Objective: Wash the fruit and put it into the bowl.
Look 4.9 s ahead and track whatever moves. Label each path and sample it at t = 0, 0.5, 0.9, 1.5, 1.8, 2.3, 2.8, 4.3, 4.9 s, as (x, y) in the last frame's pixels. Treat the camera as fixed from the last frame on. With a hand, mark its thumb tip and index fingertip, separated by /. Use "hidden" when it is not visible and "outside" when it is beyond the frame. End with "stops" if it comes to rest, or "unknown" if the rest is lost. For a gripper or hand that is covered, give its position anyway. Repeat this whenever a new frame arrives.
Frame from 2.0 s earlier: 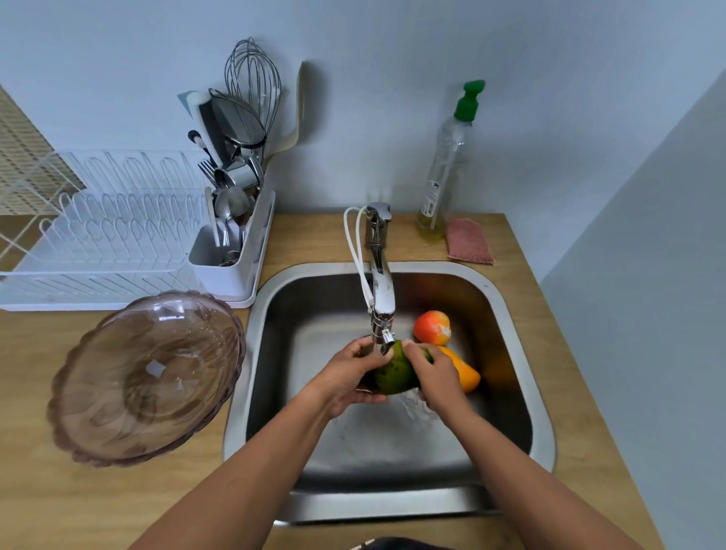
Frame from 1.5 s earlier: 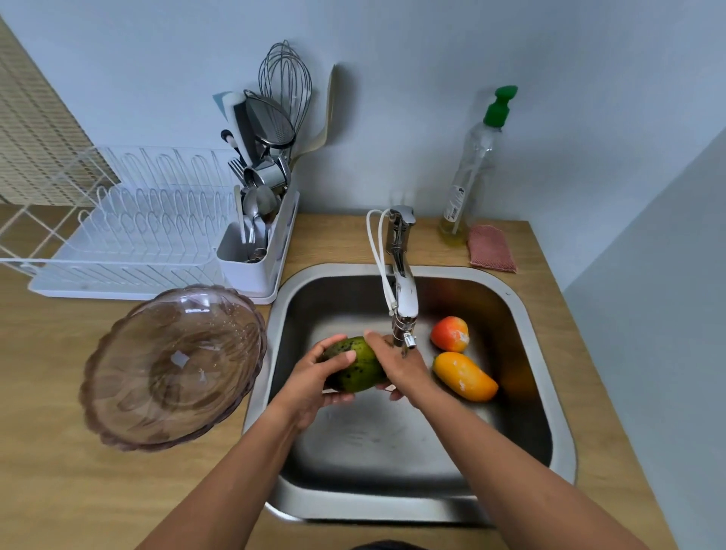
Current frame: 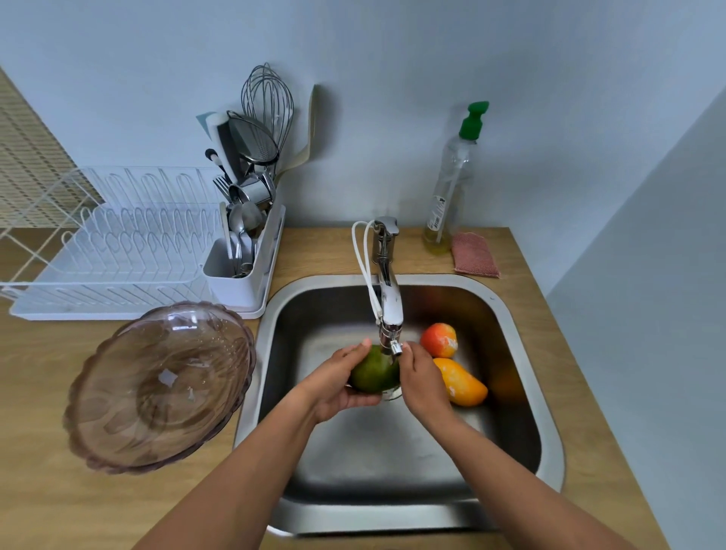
green mango: (374, 370) (378, 372) (378, 366) (375, 362) (376, 367) (372, 363) (381, 371) (335, 365) (198, 328)
yellow mango: (459, 382) (459, 382) (459, 382) (459, 382) (459, 382) (459, 382) (459, 382) (388, 372) (367, 380)
left hand: (372, 344)/(378, 351) (378, 363)/(370, 339) (375, 355)/(362, 333) (374, 342)/(369, 341) (371, 342)/(374, 350) (367, 348)/(361, 350) (382, 342)/(384, 354) (348, 353)/(321, 331) (186, 311)/(179, 308)
right hand: (405, 343)/(393, 354) (401, 344)/(389, 363) (400, 341)/(390, 353) (402, 343)/(394, 342) (386, 350)/(391, 340) (399, 339)/(386, 355) (385, 376)/(391, 352) (375, 380)/(399, 357) (357, 382)/(386, 362)

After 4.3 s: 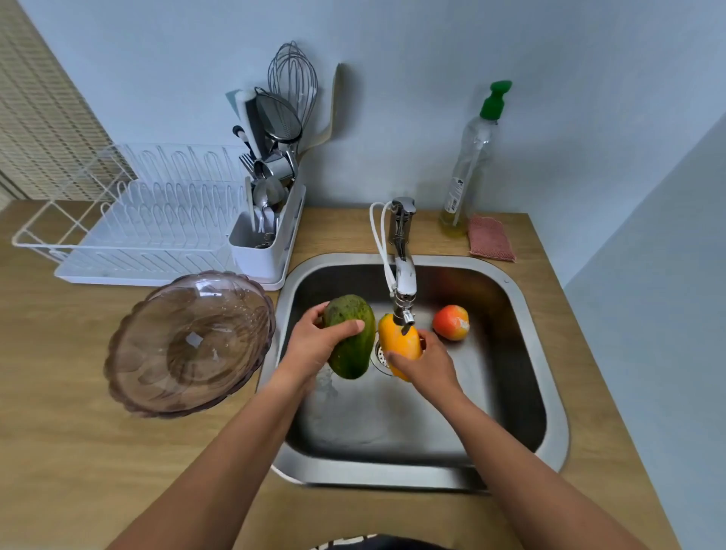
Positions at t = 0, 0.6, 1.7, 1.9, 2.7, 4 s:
green mango: (349, 336) (225, 291) (191, 321) (188, 321) (180, 322) (180, 322)
yellow mango: (399, 344) (379, 350) (368, 351) (368, 350) (390, 343) (378, 335)
left hand: (362, 323)/(337, 303) (214, 273)/(207, 272) (187, 299)/(169, 293) (182, 300)/(169, 288) (386, 326)/(380, 331) (366, 314)/(369, 330)
right hand: (387, 353)/(411, 333) (370, 353)/(398, 337) (359, 353)/(390, 339) (359, 351)/(392, 336) (394, 345)/(402, 326) (398, 323)/(391, 319)

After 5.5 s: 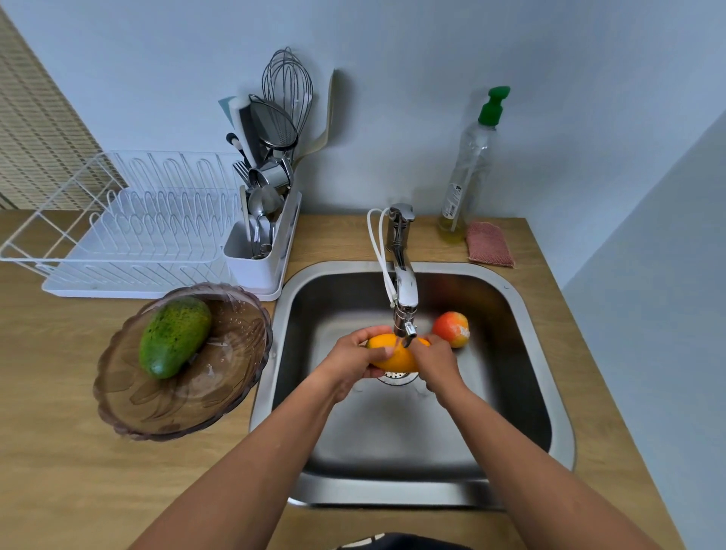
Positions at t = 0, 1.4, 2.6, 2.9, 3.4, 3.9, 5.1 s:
yellow mango: (397, 353) (403, 351) (382, 351) (387, 351) (379, 351) (386, 348) (396, 365)
left hand: (393, 350)/(391, 331) (400, 350)/(393, 324) (372, 330)/(374, 347) (386, 363)/(384, 332) (371, 336)/(374, 339) (374, 327)/(381, 357) (407, 355)/(391, 332)
right hand: (407, 335)/(409, 345) (426, 337)/(413, 353) (413, 328)/(400, 332) (406, 337)/(402, 333) (392, 330)/(395, 326) (412, 326)/(400, 321) (435, 327)/(475, 320)

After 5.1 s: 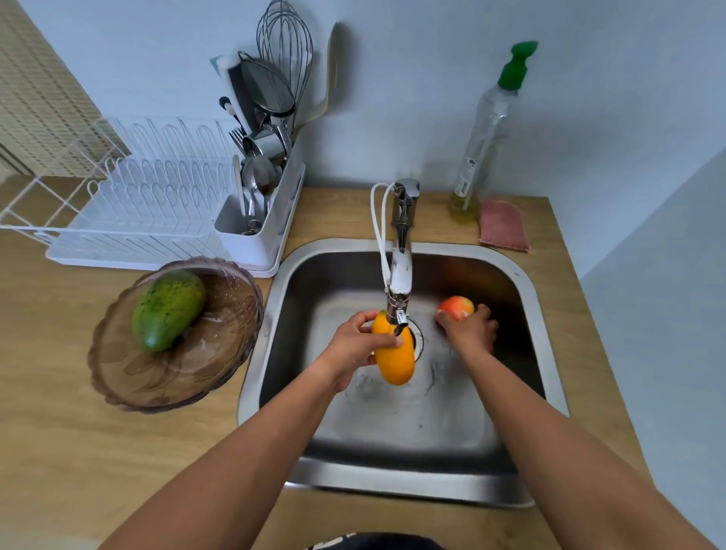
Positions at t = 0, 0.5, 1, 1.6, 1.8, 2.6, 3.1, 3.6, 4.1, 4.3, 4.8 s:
yellow mango: (394, 349) (391, 353) (381, 355) (283, 287) (233, 289) (236, 289) (218, 317) stops
round red-orange fruit: (456, 310) (455, 311) (434, 342) (379, 341) (378, 342) (372, 345) (380, 342) (381, 338) (381, 335) (383, 333) (377, 341)
left hand: (403, 342)/(389, 316) (401, 345)/(383, 320) (390, 350)/(373, 324) (271, 277)/(252, 257) (219, 277)/(199, 257) (239, 286)/(233, 275) (373, 318)/(377, 333) (384, 341)/(376, 320) (377, 313)/(379, 325) (387, 333)/(379, 312) (377, 314)/(378, 331)
right hand: (438, 312)/(482, 307) (439, 315)/(474, 307) (420, 350)/(449, 327) (369, 348)/(395, 320) (366, 347)/(395, 321) (363, 349)/(391, 324) (391, 331)/(386, 319) (401, 314)/(387, 323) (390, 317)/(377, 304) (403, 310)/(387, 314) (392, 318)/(384, 318)

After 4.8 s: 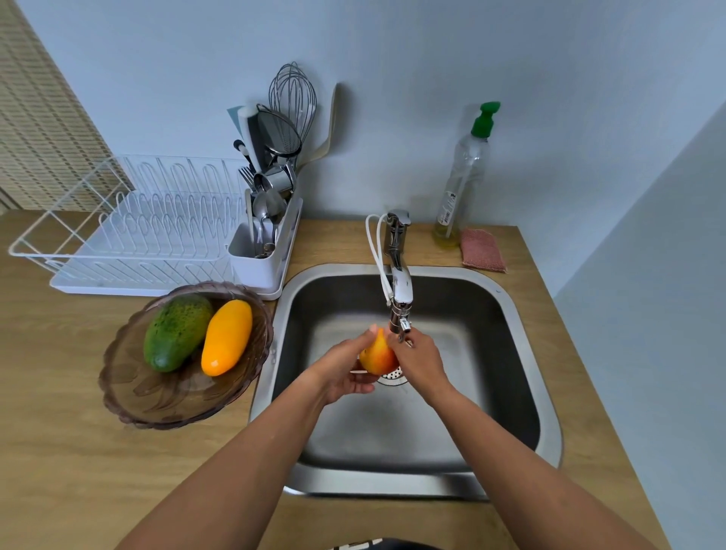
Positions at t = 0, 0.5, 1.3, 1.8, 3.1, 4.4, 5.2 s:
round red-orange fruit: (379, 353) (387, 349) (384, 346) (388, 346) (386, 340) (383, 336) (395, 344)
left hand: (379, 328)/(378, 346) (384, 340)/(385, 335) (389, 341)/(382, 329) (380, 341)/(385, 327) (381, 343)/(377, 332) (372, 325)/(377, 333) (397, 347)/(389, 321)
right hand: (391, 331)/(383, 333) (406, 325)/(392, 330) (403, 331)/(389, 333) (408, 325)/(394, 338) (400, 324)/(386, 327) (403, 319)/(388, 314) (424, 284)/(419, 274)

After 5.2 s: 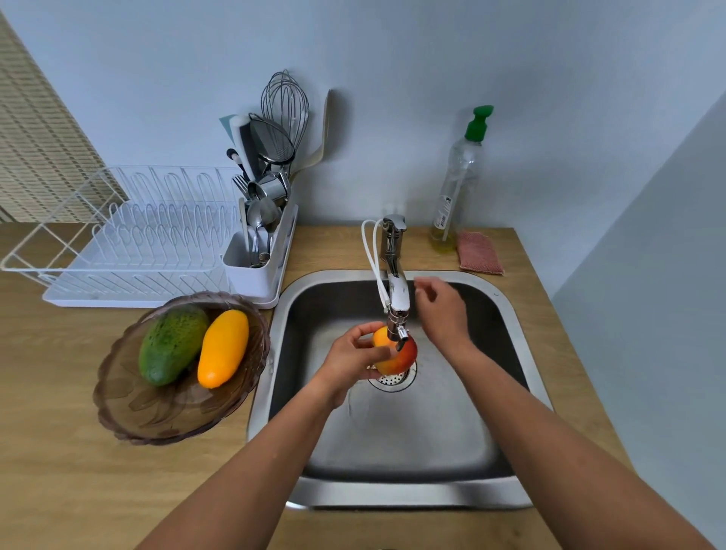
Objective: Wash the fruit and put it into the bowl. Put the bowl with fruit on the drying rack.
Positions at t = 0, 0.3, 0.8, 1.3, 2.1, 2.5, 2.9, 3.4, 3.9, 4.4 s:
round red-orange fruit: (394, 350) (390, 348) (383, 347) (362, 378) (230, 451) outside outside outside stops
brown glass bowl: (181, 367) (181, 367) (181, 367) (181, 367) (181, 367) (181, 367) (181, 367) (181, 367) (184, 367) (119, 392)
left hand: (396, 354)/(387, 328) (394, 349)/(383, 327) (388, 347)/(378, 327) (378, 361)/(366, 347) (337, 375)/(328, 341) (179, 386)/(169, 354) (154, 405)/(147, 372) (123, 389)/(119, 370) (109, 405)/(120, 405) (19, 445)/(34, 446)
right hand: (421, 290)/(416, 279) (419, 265)/(406, 218) (416, 282)/(403, 235) (392, 361)/(389, 345) (352, 382)/(363, 350) (191, 392)/(209, 355) (172, 402)/(188, 376) (220, 351)/(218, 342) (261, 346)/(251, 341) (212, 358)/(201, 365)

